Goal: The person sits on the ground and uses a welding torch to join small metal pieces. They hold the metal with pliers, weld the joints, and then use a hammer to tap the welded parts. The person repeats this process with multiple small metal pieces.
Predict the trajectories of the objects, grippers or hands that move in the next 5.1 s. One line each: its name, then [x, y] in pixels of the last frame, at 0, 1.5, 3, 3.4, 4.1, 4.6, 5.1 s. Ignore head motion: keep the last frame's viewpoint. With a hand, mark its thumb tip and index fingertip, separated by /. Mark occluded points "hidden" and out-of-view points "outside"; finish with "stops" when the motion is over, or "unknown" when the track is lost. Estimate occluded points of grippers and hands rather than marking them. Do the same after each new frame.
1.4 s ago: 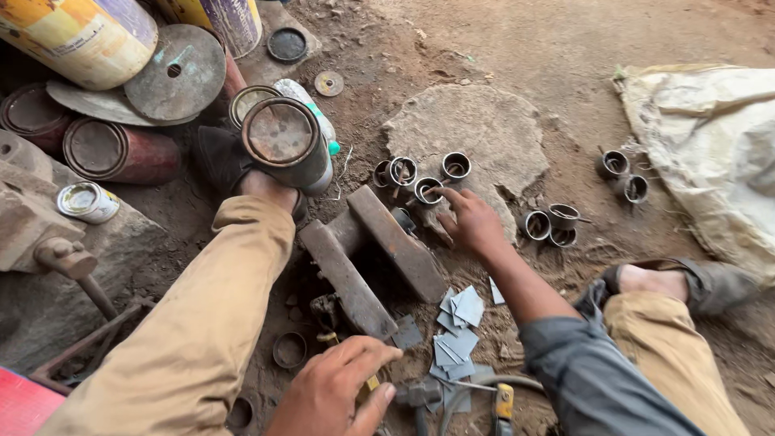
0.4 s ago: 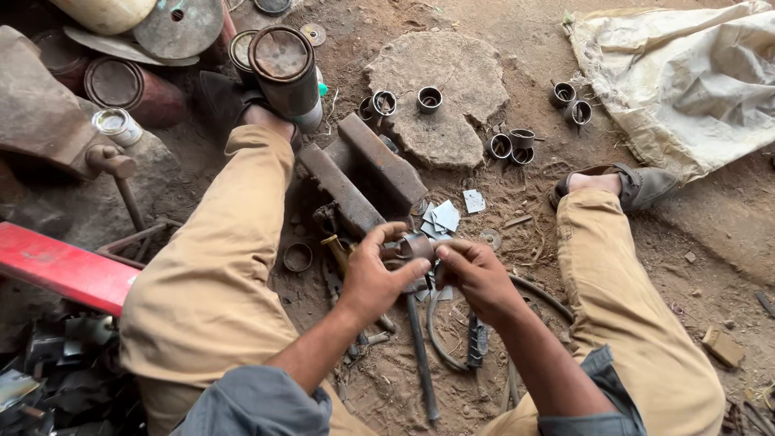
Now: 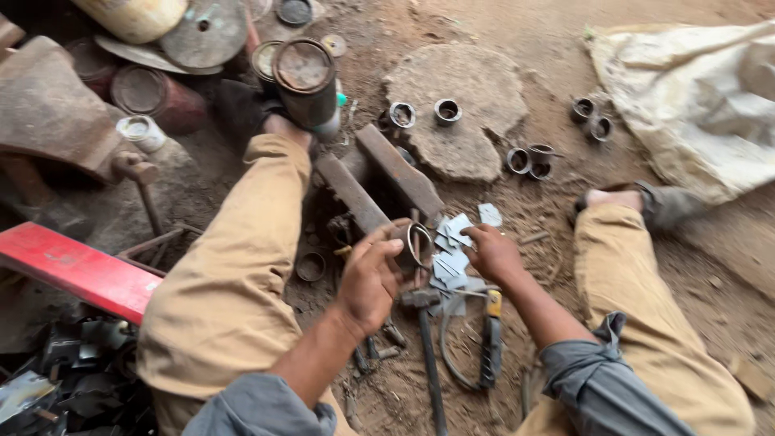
short steel pipe ring with pin: [413, 246] [443, 252] [419, 242] [423, 255] [459, 299] [441, 266] [434, 259]
small square metal plate: hidden [514, 250] [486, 264] [486, 265] [502, 258] [678, 301] [488, 283]
left hand: [397, 245]/[409, 223] [446, 291]/[433, 223] [391, 233]/[420, 248] [427, 272]/[418, 229] [446, 304]/[459, 267] [440, 289]/[436, 259] [440, 287]/[433, 261]
right hand: [456, 245]/[457, 227] [529, 267]/[526, 270] [498, 284]/[498, 301] [503, 281]/[493, 290] [527, 278]/[498, 275] [554, 295]/[547, 295] [509, 307]/[511, 301]

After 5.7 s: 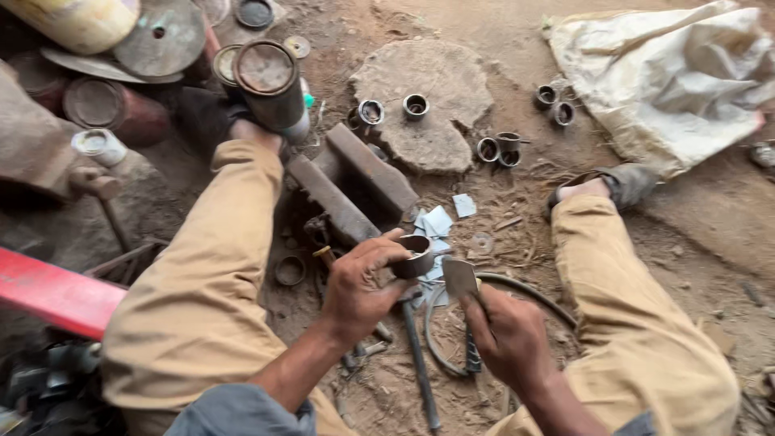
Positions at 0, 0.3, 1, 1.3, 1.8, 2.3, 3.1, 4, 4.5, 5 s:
short steel pipe ring with pin: [412, 256] [415, 259] [419, 260] [414, 256] [412, 256] [407, 257] [372, 249] [344, 229] [364, 222] [369, 225]
small square metal plate: [460, 279] [458, 276] [564, 260] [566, 268] [525, 260] [499, 248] [451, 267] [446, 267] [427, 275] [369, 227]
left hand: [416, 281]/[412, 262] [419, 277]/[415, 263] [423, 285]/[417, 266] [420, 283]/[412, 261] [420, 284]/[412, 262] [417, 285]/[410, 263] [372, 232]/[380, 236] [358, 233]/[337, 199] [359, 231]/[347, 199] [351, 227]/[350, 217]
right hand: [506, 316]/[507, 305] [494, 310]/[491, 302] [510, 296]/[507, 298] [515, 295]/[521, 292] [493, 294]/[482, 294] [486, 279]/[479, 283] [462, 280]/[454, 277] [458, 279]/[449, 275] [439, 281]/[435, 278] [381, 262]/[377, 218]

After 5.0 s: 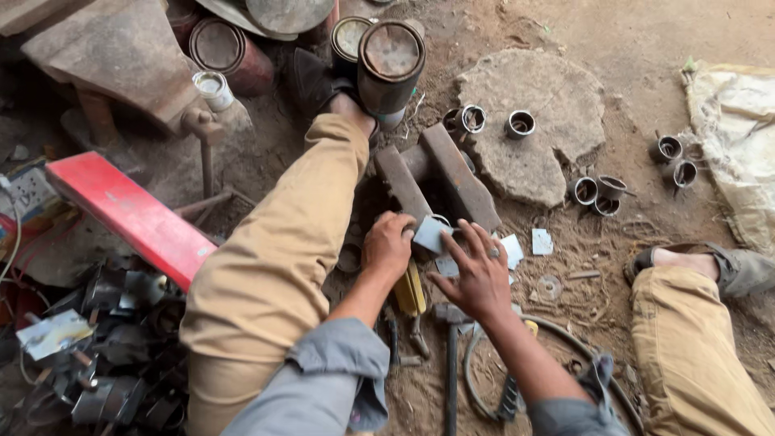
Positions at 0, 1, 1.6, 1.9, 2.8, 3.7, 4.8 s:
left hand: [413, 230]/[416, 220] [410, 225]/[418, 220] [410, 233]/[419, 217] [406, 237]/[417, 220] [404, 240]/[407, 220] [405, 243]/[409, 222] [413, 238]/[421, 214]
right hand: [434, 273]/[443, 229] [433, 252]/[442, 213] [425, 247]/[455, 199] [422, 249]/[453, 201] [412, 248]/[445, 199] [417, 250]/[444, 202] [425, 249]/[453, 197]

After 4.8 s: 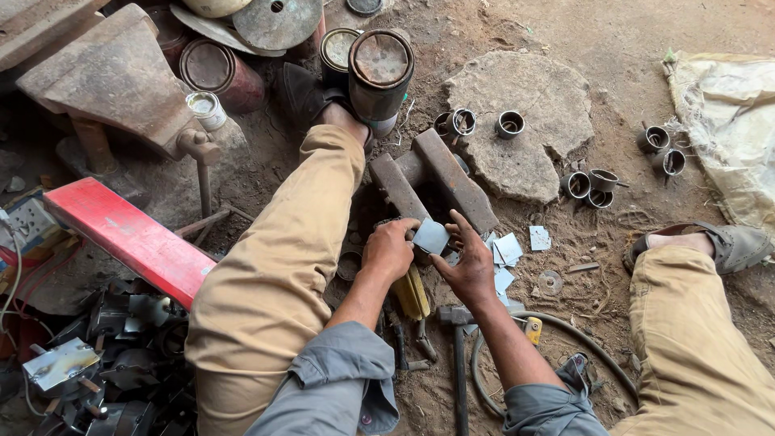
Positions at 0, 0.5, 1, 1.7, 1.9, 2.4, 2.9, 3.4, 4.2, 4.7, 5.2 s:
left hand: [412, 242]/[419, 218] [405, 244]/[413, 220] [390, 241]/[396, 208] [408, 231]/[397, 201] [411, 235]/[401, 205] [418, 220]/[417, 199] [411, 232]/[409, 223] [413, 239]/[411, 235] stops
right hand: [425, 253]/[450, 199] [426, 254]/[450, 199] [424, 255]/[458, 194] [424, 258]/[458, 195] [425, 256]/[457, 195] [419, 258]/[445, 204] [421, 253]/[445, 216] [421, 254]/[446, 198] [422, 252]/[451, 191] stops

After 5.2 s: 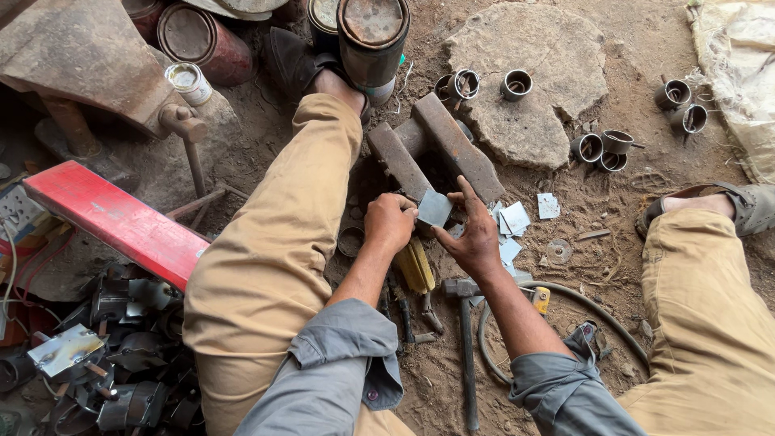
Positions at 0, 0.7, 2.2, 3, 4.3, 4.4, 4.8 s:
left hand: [415, 211]/[414, 211] [416, 209]/[415, 210] [415, 210]/[413, 209] [394, 199]/[395, 199] [406, 241]/[395, 235] [410, 229]/[398, 228] [424, 193]/[414, 201]
right hand: [425, 222]/[457, 156] [424, 222]/[452, 157] [426, 224]/[454, 160] [433, 249]/[478, 165] [478, 346]/[478, 297] stops

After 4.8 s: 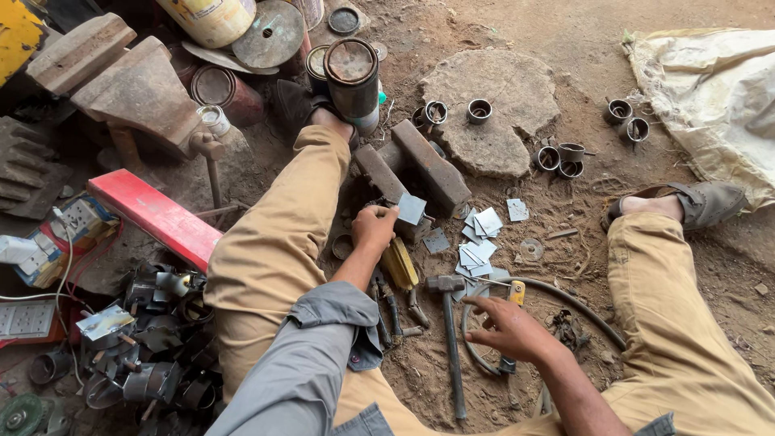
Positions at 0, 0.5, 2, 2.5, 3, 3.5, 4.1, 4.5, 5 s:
small square metal plate: [411, 208] [411, 227] [416, 214] stops
left hand: [403, 198]/[397, 207] [407, 219]/[405, 222] [405, 222]/[404, 226] [405, 223]/[405, 225] [404, 223]/[405, 226] [405, 224]/[405, 225] [406, 217]/[406, 220] stops
right hand: [466, 336]/[464, 298] [455, 297]/[457, 249] [412, 232]/[427, 200] stops

